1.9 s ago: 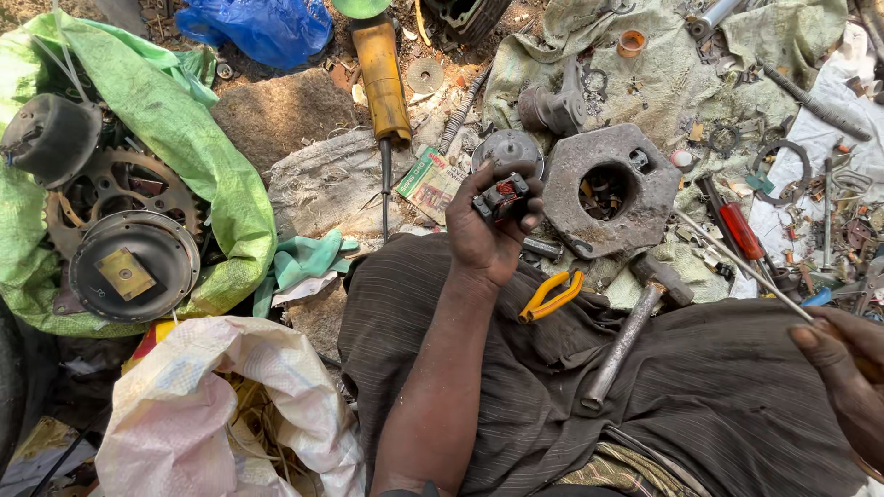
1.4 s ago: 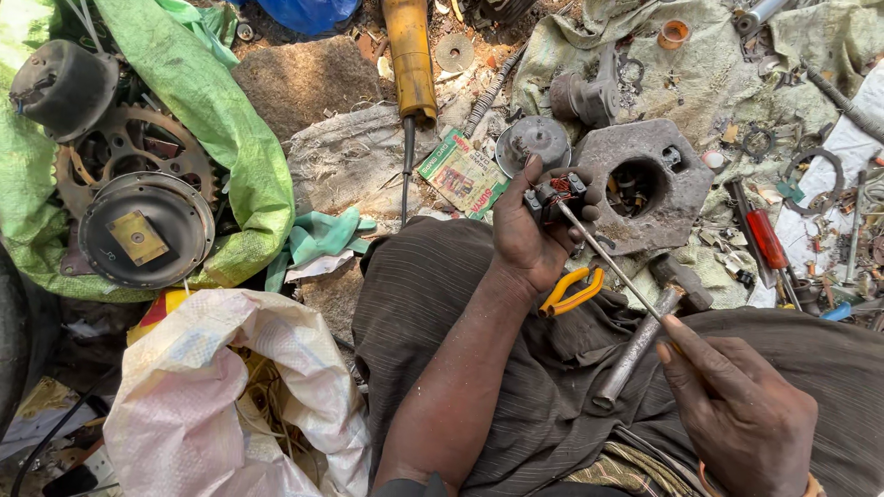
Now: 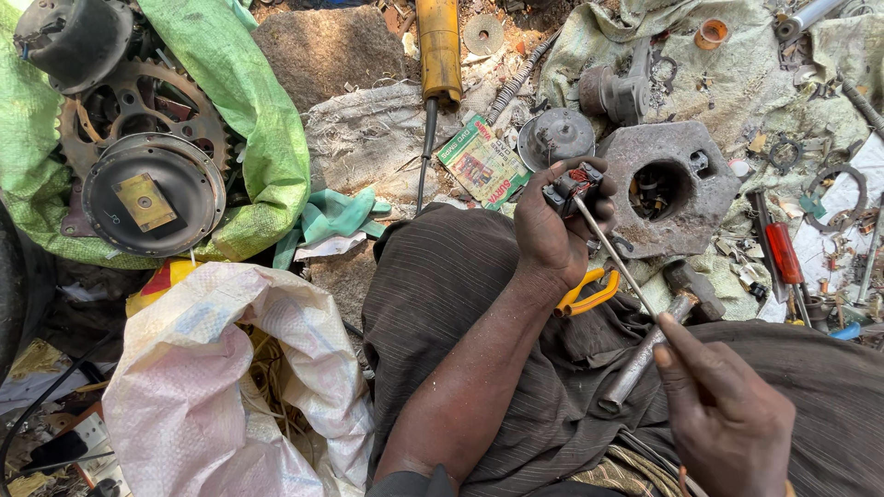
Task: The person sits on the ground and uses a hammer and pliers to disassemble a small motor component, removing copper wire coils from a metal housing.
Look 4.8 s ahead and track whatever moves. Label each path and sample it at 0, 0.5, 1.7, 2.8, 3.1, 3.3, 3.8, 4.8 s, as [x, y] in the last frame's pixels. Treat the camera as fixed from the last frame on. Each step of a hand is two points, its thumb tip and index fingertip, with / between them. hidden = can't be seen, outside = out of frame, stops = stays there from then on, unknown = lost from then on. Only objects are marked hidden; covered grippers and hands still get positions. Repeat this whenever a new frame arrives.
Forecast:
small black motor part with copper coil: [572, 188] [567, 189] [575, 188] [558, 184] [524, 175] [530, 171] [570, 182] [571, 166]
long metal screwdriver: [631, 283] [599, 272] [649, 273] [634, 240] [567, 232] [558, 237] [618, 203] [650, 229]
left hand: [554, 165]/[598, 164] [550, 171]/[593, 162] [558, 166]/[606, 164] [537, 166]/[585, 160] [506, 160]/[543, 142] [514, 157]/[553, 141] [545, 165]/[587, 162] [544, 132]/[576, 143]
right hand: [662, 351]/[671, 319] [611, 346]/[625, 314] [692, 353]/[695, 318] [699, 328]/[688, 282] [594, 296]/[599, 261] [573, 288]/[582, 261] [667, 267]/[650, 230] [702, 308]/[704, 274]

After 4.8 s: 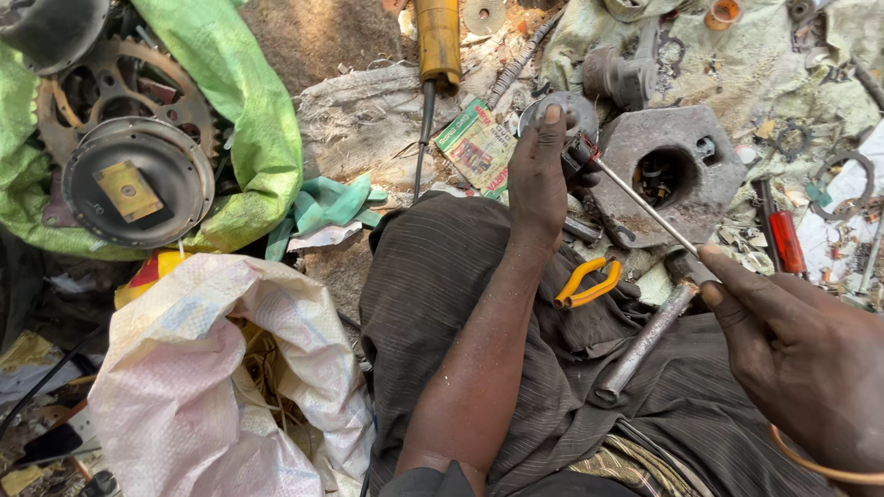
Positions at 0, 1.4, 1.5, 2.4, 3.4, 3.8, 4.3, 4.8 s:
small black motor part with copper coil: [579, 155] [640, 206] [640, 204] [636, 196] [657, 196] [681, 178] [611, 172] [591, 148]
long metal screwdriver: [660, 221] [726, 232] [722, 226] hidden [714, 220] [746, 242] [668, 235] [598, 214]
left hand: [551, 118]/[584, 130] [643, 239]/[647, 180] [642, 236]/[645, 179] [625, 218]/[632, 181] [651, 219]/[666, 164] [670, 148]/[681, 139] [597, 128]/[639, 130] [560, 116]/[603, 104]
right hand: [712, 303]/[715, 268] [763, 274]/[747, 261] [767, 266]/[754, 258] [697, 221]/[703, 223] [781, 255]/[750, 233] [774, 301]/[776, 271] [696, 297]/[693, 257] [595, 275]/[601, 239]

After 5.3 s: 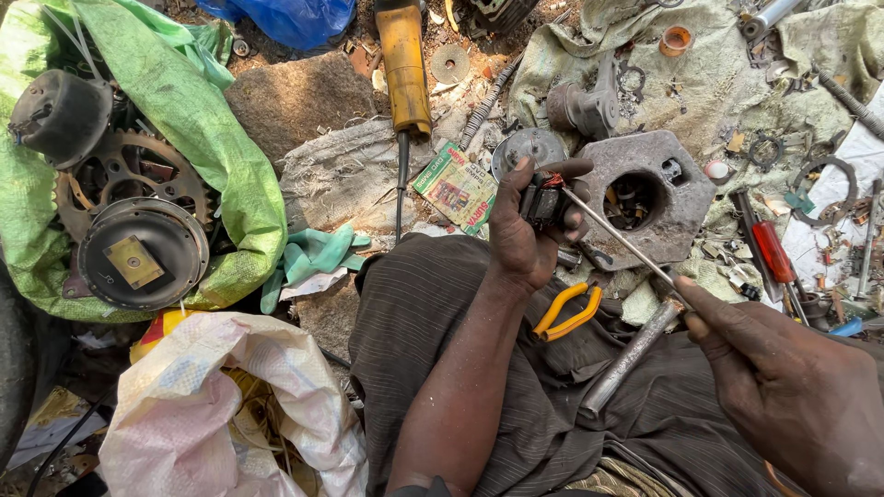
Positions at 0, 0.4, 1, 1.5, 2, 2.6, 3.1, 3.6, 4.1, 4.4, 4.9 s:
small black motor part with copper coil: [544, 202] [541, 201] [541, 203] [538, 179] [534, 190] [528, 186] [543, 195] [550, 206] [577, 201] [575, 211] [549, 203]
long metal screwdriver: [638, 254] [637, 245] [600, 232] [552, 243] [606, 244] [616, 227] [638, 210] [550, 205] [598, 203] [639, 265] [640, 269]
left hand: [519, 162]/[580, 165] [519, 161]/[582, 166] [524, 173]/[566, 182] [502, 164]/[543, 162] [511, 160]/[564, 158] [504, 155]/[558, 149] [527, 166]/[572, 175] [533, 176]/[578, 176] [602, 213]/[596, 160] [616, 240]/[625, 177] [524, 168]/[584, 174]
right hand: [697, 341]/[691, 302] [695, 318]/[688, 287] [644, 290]/[632, 255] [551, 272]/[565, 244] [652, 315]/[648, 272] [676, 297]/[663, 255] [699, 243]/[679, 217] [567, 238]/[568, 210] [609, 264]/[617, 230] [650, 317]/[658, 279] [695, 345]/[688, 309]

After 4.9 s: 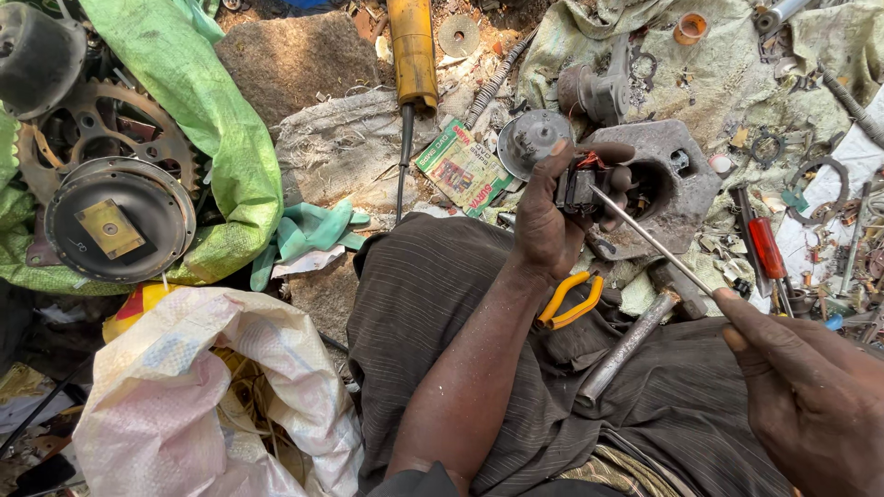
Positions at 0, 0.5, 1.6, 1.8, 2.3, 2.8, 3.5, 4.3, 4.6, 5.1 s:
small black motor part with copper coil: [580, 185] [584, 193] [620, 220] [654, 233] [656, 236] [573, 212] [569, 217] [557, 205] [537, 187] [546, 175]
long metal screwdriver: [671, 258] [698, 238] [669, 275] [695, 283] [737, 216] [718, 290] [651, 327] [624, 299] [590, 285] [607, 257]
left hand: [557, 146]/[620, 156] [572, 158]/[629, 168] [611, 202]/[652, 173] [638, 210]/[681, 186] [629, 198]/[678, 176] [556, 169]/[573, 192] [555, 170]/[567, 197] [530, 167]/[552, 193] [501, 167]/[530, 185] [516, 157]/[537, 161]
right hand: [727, 337]/[720, 301] [776, 320]/[756, 280] [677, 317]/[691, 293] [708, 328]/[717, 316] [644, 267]/[679, 231] [730, 380]/[733, 333] [695, 396]/[695, 357] [663, 370]/[665, 337] [605, 355]/[614, 321] [617, 319]/[632, 291]

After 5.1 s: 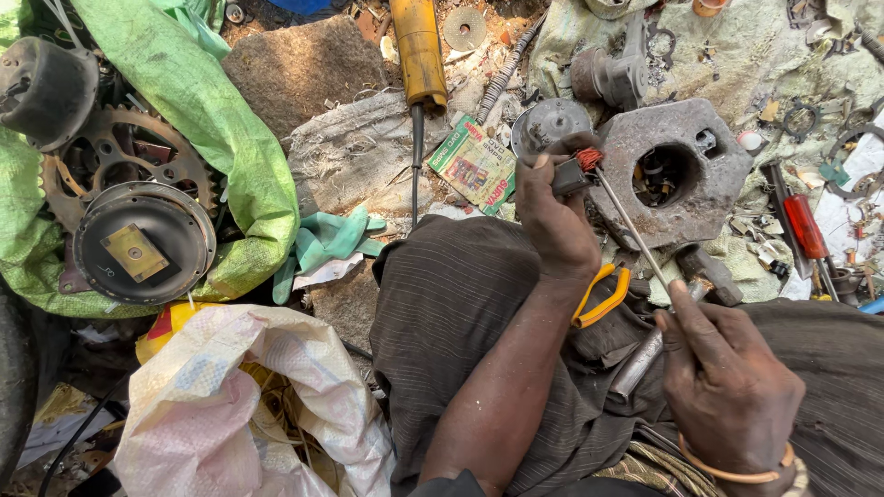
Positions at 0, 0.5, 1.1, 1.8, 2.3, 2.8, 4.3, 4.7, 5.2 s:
small black motor part with copper coil: [575, 170] [602, 160] [571, 173] [589, 186] [540, 164] [541, 168] [521, 165] [509, 169] [524, 173]
long metal screwdriver: [645, 251] [649, 245] [651, 276] [695, 259] [608, 243] [618, 252] [592, 241] [567, 250] [591, 255]
left hand: [542, 153]/[564, 155] [578, 150]/[583, 165] [533, 145]/[567, 140] [570, 149]/[572, 161] [507, 147]/[524, 145] [504, 151]/[533, 144] [488, 152]/[511, 145] [467, 164]/[504, 147] [490, 157]/[509, 147]
right hand: [659, 316]/[674, 286] [652, 312]/[668, 271] [688, 350]/[691, 313] [763, 323]/[739, 285] [639, 317]/[642, 272] [651, 321]/[656, 282] [641, 329]/[626, 278] [582, 332]/[590, 290] [628, 337]/[628, 295]

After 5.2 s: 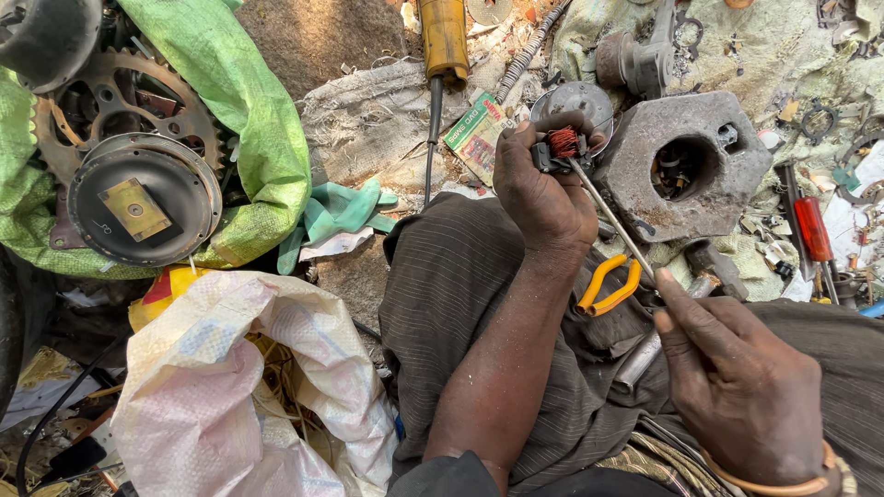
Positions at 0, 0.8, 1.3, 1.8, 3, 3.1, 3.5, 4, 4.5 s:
small black motor part with copper coil: [558, 150] [576, 118] [573, 131] [569, 130] [590, 143] [594, 143] [615, 163] [586, 139] [591, 147]
long metal screwdriver: [626, 239] [605, 206] [654, 223] [626, 193] [671, 210] [686, 202] [735, 156] [678, 221] [650, 214]
left hand: [523, 131]/[544, 122] [525, 113]/[563, 91] [535, 103]/[575, 101] [540, 108]/[565, 102] [569, 115]/[598, 115] [572, 114]/[599, 113] [597, 128]/[631, 135] [561, 116]/[601, 112] [564, 127]/[601, 116]
right hand: [659, 324]/[662, 280] [602, 269]/[619, 234] [689, 303]/[693, 260] [658, 266]/[657, 228] [725, 288]/[718, 256] [753, 276]/[738, 244] [817, 168]/[794, 143] [724, 302]/[726, 259] [681, 291]/[677, 249]

